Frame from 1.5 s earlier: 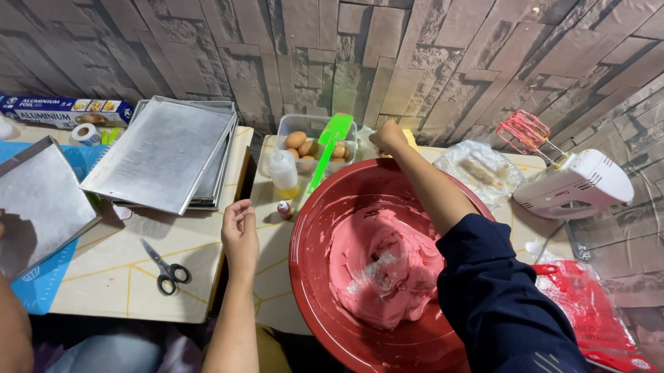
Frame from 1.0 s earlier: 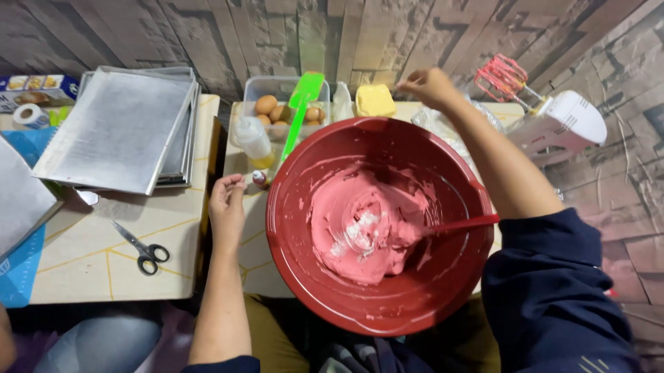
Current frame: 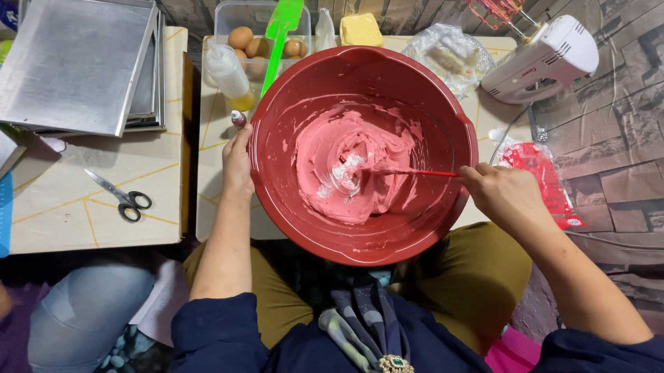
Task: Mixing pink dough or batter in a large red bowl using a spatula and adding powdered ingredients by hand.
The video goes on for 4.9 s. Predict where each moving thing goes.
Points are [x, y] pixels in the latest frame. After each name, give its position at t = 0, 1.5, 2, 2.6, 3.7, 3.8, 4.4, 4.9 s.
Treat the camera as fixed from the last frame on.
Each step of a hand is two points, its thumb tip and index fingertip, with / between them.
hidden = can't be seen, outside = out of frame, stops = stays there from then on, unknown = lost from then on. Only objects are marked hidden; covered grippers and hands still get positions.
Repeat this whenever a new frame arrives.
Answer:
red spatula: [415, 172] [394, 189] [405, 164] [376, 187] [394, 198] [405, 188] [372, 202] [403, 154]
left hand: [246, 129]/[256, 128] [264, 149]/[267, 139] stops
right hand: [465, 181]/[471, 173] [417, 190]/[413, 184] [431, 174]/[427, 164] [396, 197]/[376, 184] [422, 205]/[397, 197] [442, 191]/[419, 189] [389, 213]/[367, 194] [432, 167]/[419, 159]

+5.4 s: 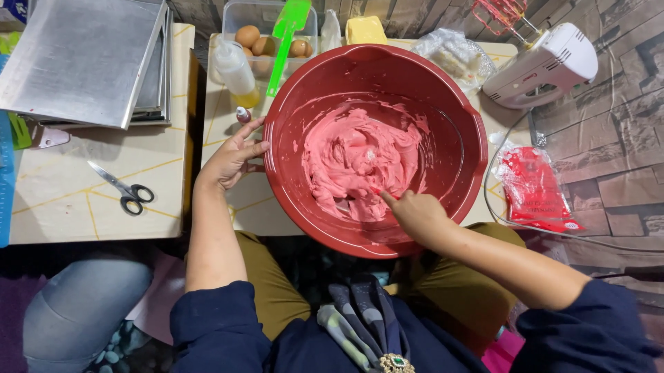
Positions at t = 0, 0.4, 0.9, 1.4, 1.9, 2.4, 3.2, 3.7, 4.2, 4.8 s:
red spatula: [384, 194] [411, 195] [357, 165] [413, 147] [364, 128] [401, 189] [359, 173] [399, 136] [412, 185] [392, 173]
right hand: [403, 207]/[385, 190] [446, 200]/[432, 197] [372, 178]/[361, 165] [434, 164]/[423, 148] [376, 136]/[368, 131] [426, 190]/[410, 192] [384, 186]/[367, 173] [413, 155]/[400, 144] [444, 191]/[430, 186] [412, 186]/[399, 172]

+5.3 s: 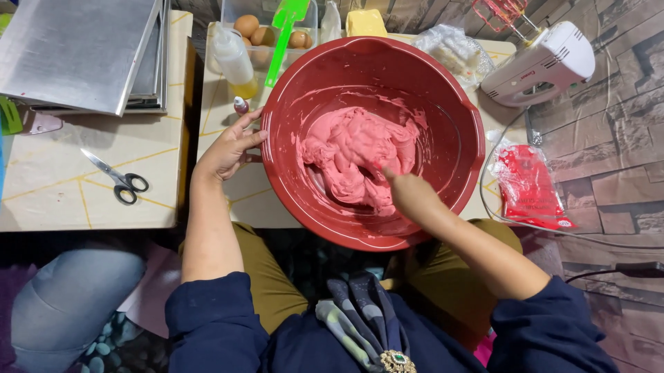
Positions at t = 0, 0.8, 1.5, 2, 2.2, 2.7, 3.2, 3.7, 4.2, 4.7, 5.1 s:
large red mixing bowl: [372, 144] [372, 146] [371, 143] [372, 145] [370, 145] [372, 144] [369, 145] [370, 186] [366, 147] [369, 138] [371, 138]
red spatula: [382, 169] [390, 132] [438, 142] [359, 139] [360, 173] [422, 136] [438, 140] [426, 215] [428, 194] [352, 158] [405, 147]
left hand: [271, 133]/[268, 109] [270, 136]/[265, 111] [270, 133]/[265, 108] [268, 136]/[265, 112] [268, 135]/[264, 112] [270, 135]/[267, 110] [270, 135]/[266, 112] [275, 130]/[277, 130] [262, 122]/[263, 129] [271, 133]/[272, 138] [269, 116]/[259, 125]
right hand: [399, 186]/[386, 169] [396, 152]/[387, 145] [466, 167]/[449, 152] [373, 151]/[365, 149] [378, 180]/[365, 175] [460, 149]/[446, 139] [463, 137]/[464, 146] [443, 217]/[435, 213] [449, 193]/[442, 191] [366, 168]/[367, 173] [434, 156]/[430, 159]

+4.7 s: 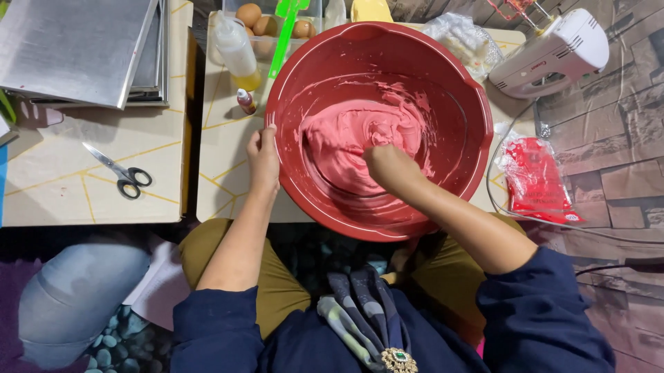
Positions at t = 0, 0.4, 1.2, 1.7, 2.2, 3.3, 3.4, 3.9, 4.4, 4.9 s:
red spatula: [359, 151] [414, 142] [354, 166] [366, 185] [411, 129] [428, 176] [419, 196] [398, 130] [436, 126] [366, 149]
left hand: [278, 125]/[279, 131] [275, 109]/[265, 118] [271, 120]/[275, 118] [267, 122]/[271, 119] stops
right hand: [374, 162]/[375, 168] [444, 151]/[440, 154] [377, 173]/[377, 178] [393, 187]/[394, 195] [430, 141]/[427, 139] [452, 179]/[448, 179] [440, 199]/[447, 204] [412, 143]/[413, 146] [454, 142]/[448, 131] [389, 156]/[377, 152]

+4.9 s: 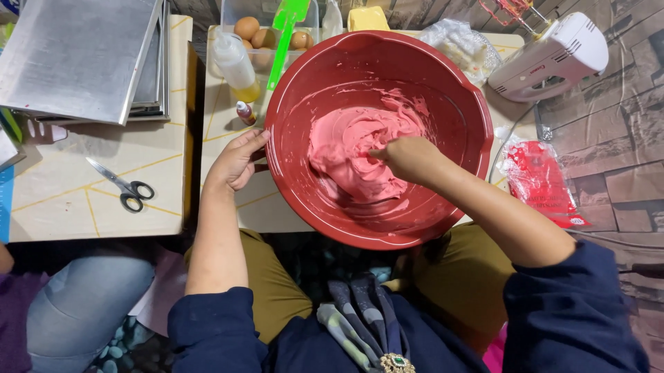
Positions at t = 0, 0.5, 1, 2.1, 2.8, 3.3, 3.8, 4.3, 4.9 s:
red spatula: [365, 154] [437, 167] [437, 163] [385, 126] [445, 155] [419, 125] [421, 134] [414, 114] [389, 156]
left hand: [268, 131]/[270, 132] [272, 128]/[274, 130] [279, 128]/[279, 131] [286, 136]/[282, 121] [288, 133]/[285, 121] [287, 138]/[285, 125] [285, 137]/[282, 125] [281, 140]/[279, 129] [277, 138]/[276, 127]
right hand: [388, 161]/[376, 157] [459, 176]/[457, 174] [458, 176]/[459, 180] [396, 146]/[387, 134] [461, 192]/[460, 166] [418, 156]/[422, 146] [444, 155]/[430, 140] [427, 127]/[420, 118] [410, 160]/[399, 158]

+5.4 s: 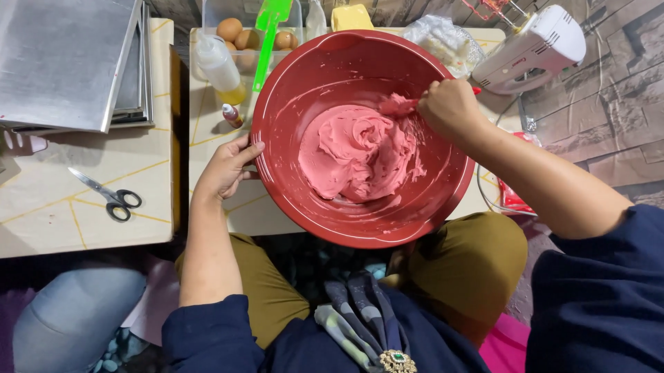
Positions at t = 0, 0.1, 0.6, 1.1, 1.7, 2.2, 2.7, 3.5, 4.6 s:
red spatula: [414, 104] [425, 123] [372, 187] [400, 127] [410, 121] [338, 131] [418, 117] [389, 180] [354, 119]
left hand: [265, 145]/[263, 133] [263, 144]/[261, 131] [262, 144]/[253, 132] [259, 145]/[254, 131] [263, 146]/[248, 124] stops
right hand: [434, 102]/[433, 99] [442, 119]/[444, 124] [384, 193]/[389, 195] [422, 135]/[426, 148] [427, 134]/[429, 135] [359, 129]/[357, 128] [455, 126]/[448, 116] [402, 185]/[398, 174] [368, 125]/[360, 122]

